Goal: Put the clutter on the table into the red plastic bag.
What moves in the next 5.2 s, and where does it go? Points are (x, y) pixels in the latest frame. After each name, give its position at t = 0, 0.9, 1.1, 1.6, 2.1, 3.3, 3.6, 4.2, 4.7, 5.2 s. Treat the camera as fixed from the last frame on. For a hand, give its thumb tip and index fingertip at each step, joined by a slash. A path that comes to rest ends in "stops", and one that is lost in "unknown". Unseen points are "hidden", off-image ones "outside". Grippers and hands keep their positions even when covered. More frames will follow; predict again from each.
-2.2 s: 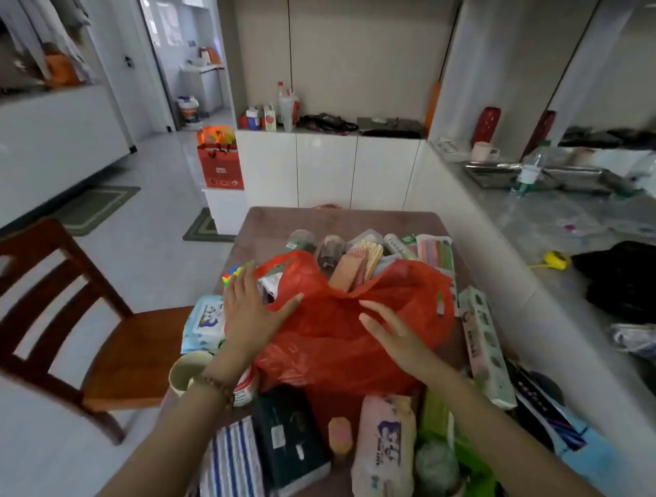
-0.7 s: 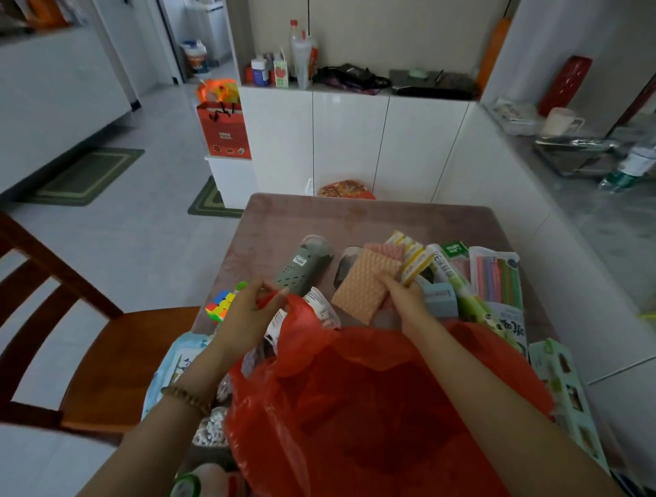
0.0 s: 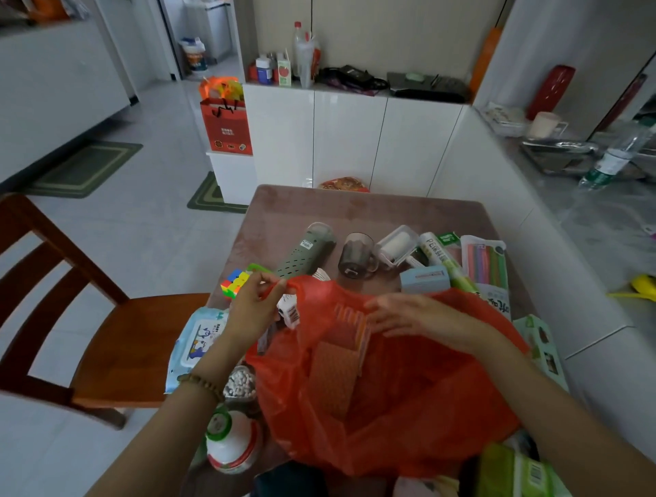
red plastic bag: (384, 384) (393, 380) (389, 385) (382, 360) (383, 328) (366, 353) (376, 361) (388, 369) (364, 339) (332, 323)
light blue plastic cup: (424, 280) (392, 279) (376, 373) (394, 382) stops
white printed packet: (295, 301) (295, 301) (295, 301) (295, 301) (295, 301) (306, 298) (319, 268) (351, 360) (344, 391) (344, 391)
left hand: (285, 278)/(279, 287) (292, 267)/(294, 273) (290, 272)/(292, 278) (297, 257)/(293, 260) (300, 255)/(300, 255) (268, 278)/(270, 282) (270, 281)/(271, 284) (240, 271)/(244, 277) (251, 274)/(254, 281) (246, 271)/(249, 280)
right hand: (379, 301)/(365, 306) (417, 258)/(405, 261) (377, 346)/(376, 347) (368, 248)/(375, 245) (339, 246)/(360, 254) (314, 286)/(319, 291) (335, 247)/(338, 249) (333, 315)/(344, 314) (285, 254)/(303, 270) (284, 262)/(317, 265)

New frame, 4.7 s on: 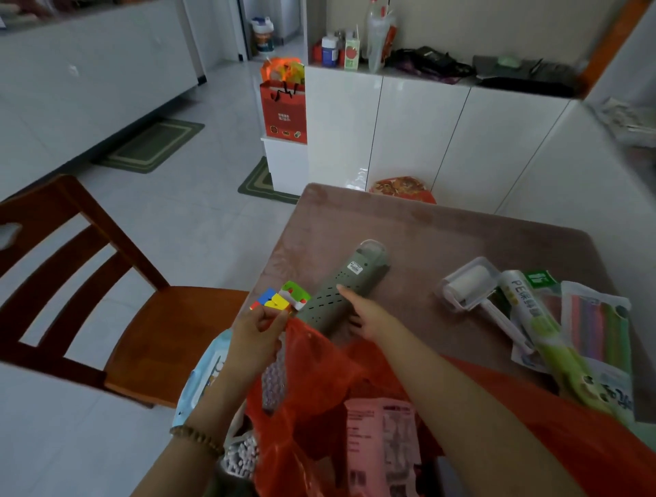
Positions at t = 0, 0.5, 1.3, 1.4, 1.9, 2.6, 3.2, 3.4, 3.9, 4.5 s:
red plastic bag: (420, 430) (378, 394) (438, 475) outside outside (426, 436) outside outside (458, 492) (437, 434)
green perforated holder with clear lid: (344, 286) (346, 280) (441, 298) (447, 377) (425, 474) stops
white lint roller with clear cover: (478, 290) (478, 290) (478, 290) (478, 290) (478, 290) (472, 297) (424, 351) (390, 397) (365, 361) (365, 361)
green and white cling film roll: (554, 343) (554, 343) (554, 343) (554, 343) (554, 343) (554, 343) (554, 343) (554, 343) (554, 343) (479, 304)
left hand: (283, 310)/(285, 319) (277, 306)/(280, 316) (277, 319)/(290, 319) (270, 320)/(285, 316) (297, 331)/(310, 332) (327, 300)/(334, 327) (263, 297)/(288, 310) (263, 317)/(287, 345) (297, 312)/(316, 342) (318, 296)/(325, 327)
right hand: (328, 283)/(347, 299) (326, 286)/(365, 293) (466, 390)/(427, 304) outside/(464, 362) (473, 437)/(449, 401) (474, 332)/(482, 339) (539, 418)/(516, 435) (486, 449)/(487, 487) (498, 324)/(479, 321) (468, 308)/(477, 307)

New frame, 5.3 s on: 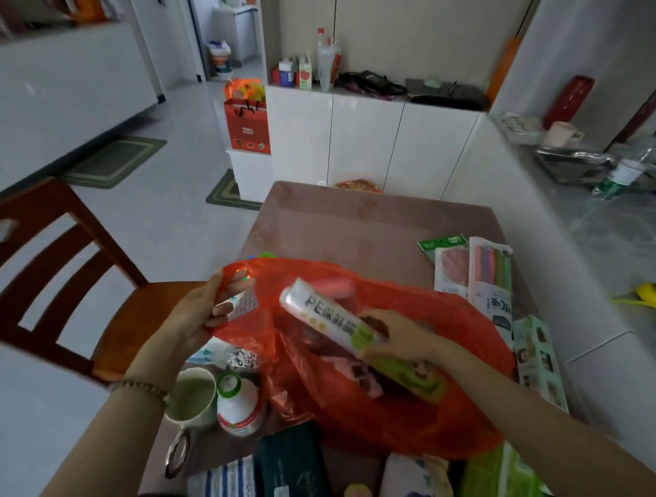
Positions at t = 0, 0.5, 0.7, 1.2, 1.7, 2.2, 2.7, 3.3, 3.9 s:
red plastic bag: (369, 354) (367, 366) (359, 378) (349, 392) (353, 395) (360, 404) (366, 400) (364, 394) (355, 405)
green and white cling film roll: (361, 339) (395, 430) stops
white bottle with green cap: (239, 404) (239, 404) (238, 404) (327, 336) (347, 367) (342, 410) stops
small pink and yellow sponge stack: (358, 491) (358, 491) (358, 491) (358, 491) (358, 491) outside (428, 357) (398, 363) (398, 363)
dark green tissue pack: (293, 462) (293, 462) (293, 462) (293, 462) (293, 462) (293, 462) (293, 462) (293, 462) (286, 485)
left hand: (225, 269)/(248, 275) (221, 293)/(242, 304) (210, 299)/(228, 313) (230, 309)/(238, 301) (228, 315)/(237, 308) (238, 328)/(248, 322) (240, 324)/(248, 319) (243, 325)/(251, 320) (243, 339)/(250, 331)
right hand: (354, 354)/(352, 318) (285, 384)/(279, 362) (217, 405)/(222, 371) (364, 310)/(363, 301) (373, 350)/(382, 345) outside/(334, 487) (416, 359)/(436, 349) (339, 457)/(347, 447) outside/(285, 462)

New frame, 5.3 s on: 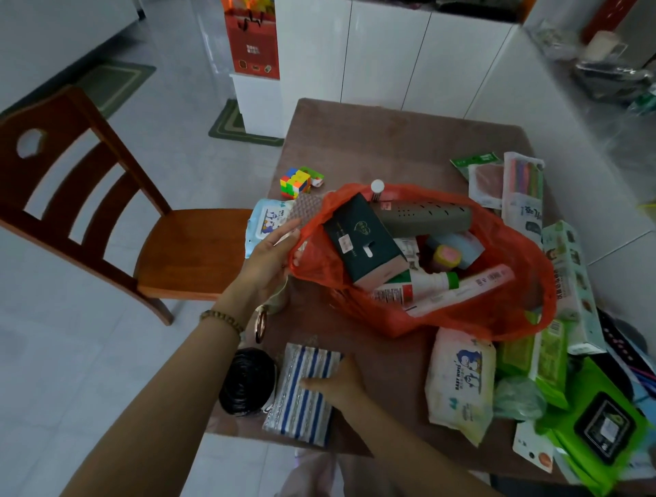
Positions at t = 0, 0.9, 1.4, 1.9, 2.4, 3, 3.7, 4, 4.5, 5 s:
red plastic bag: (420, 261) (424, 259) (412, 270) (421, 260) (427, 255) (427, 255) (430, 263) (449, 255) (442, 260) (441, 264)
blue striped scouring pad pack: (303, 392) (443, 263) stops
black trash bag roll: (248, 381) (248, 381) (246, 378) (438, 226) (405, 229) stops
pale green mug with gold ring handle: (275, 295) (275, 295) (275, 295) (275, 295) (267, 285) (267, 252) (467, 223) (457, 210) stops
left hand: (299, 232)/(305, 220) (301, 214)/(303, 203) (290, 249)/(289, 232) (300, 233)/(298, 220) (270, 264)/(262, 261) (253, 258)/(261, 240) (337, 232)/(323, 226) (377, 175)/(382, 162) (390, 215)/(393, 228) (414, 258)/(384, 217)
right hand: (293, 385)/(324, 361) (360, 308)/(385, 270) (238, 410)/(240, 347) (436, 228)/(459, 207) (336, 294)/(330, 290) (277, 276)/(299, 237) (486, 218)/(495, 213) (468, 214)/(482, 202) (468, 356)/(472, 343) (485, 368)/(504, 345)

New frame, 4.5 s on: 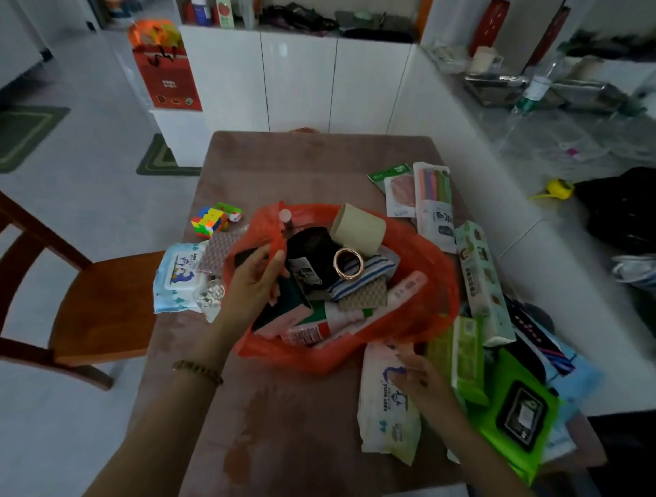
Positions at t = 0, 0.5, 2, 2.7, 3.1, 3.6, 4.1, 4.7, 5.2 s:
red plastic bag: (338, 289) (334, 296) (334, 293) (361, 283) (352, 292) (338, 295) stops
pale green wrapped ball: (441, 404) (439, 400) (407, 273) hidden hidden hidden hidden hidden hidden
white and yellow baby wipes pack: (388, 400) (388, 400) (348, 279) (405, 282) (404, 310) (404, 310) (404, 310) (404, 310) hidden
green wipes pack with white seam: (458, 359) (458, 359) (458, 359) (458, 359) (458, 359) (458, 359) (475, 352) (523, 368) (422, 305)
green wipes pack with black lid: (516, 412) (516, 412) (516, 412) (516, 412) (516, 412) (516, 412) (519, 415) outside (499, 312)
left hand: (281, 253)/(286, 265) (307, 295)/(271, 258) (357, 279)/(340, 271) (415, 272)/(407, 262) (419, 264)/(412, 262) (481, 406)/(429, 363) (487, 363)/(455, 351) (531, 383)/(516, 364) (373, 265)/(373, 263)
right hand: (388, 376)/(393, 361) (403, 386)/(419, 357) (426, 271)/(443, 261) (504, 198)/(475, 211) (475, 263)/(477, 271) (553, 397)/(562, 396) (512, 405)/(516, 413) outside/(611, 385) (524, 303)/(470, 279)

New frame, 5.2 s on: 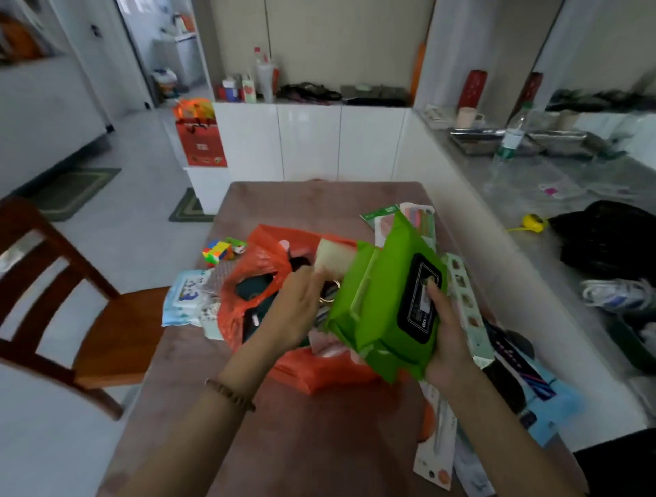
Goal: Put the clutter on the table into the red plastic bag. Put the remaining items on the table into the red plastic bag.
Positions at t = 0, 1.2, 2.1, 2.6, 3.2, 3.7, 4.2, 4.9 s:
red plastic bag: (302, 313) (302, 313) (309, 304) (311, 305) (313, 310) (314, 310) (318, 309) (349, 258)
green wipes pack with white seam: (354, 297) (331, 367) (342, 378) (337, 373) (304, 322) (320, 305) (317, 318) (317, 318)
green wipes pack with black lid: (405, 297) (359, 302) (362, 313) stops
left hand: (320, 268)/(327, 270) (364, 339)/(363, 288) (336, 406)/(342, 334) (333, 380)/(321, 358) (300, 299)/(292, 302) (312, 325)/(305, 274) (256, 268)/(264, 266) (289, 112)/(302, 104)
right hand: (423, 290)/(394, 278) (382, 300)/(378, 291) (365, 359)/(379, 365) (365, 359)/(377, 371) (375, 348)/(367, 356) (376, 332)/(365, 331) (376, 288)/(373, 314) (410, 92)/(399, 101)

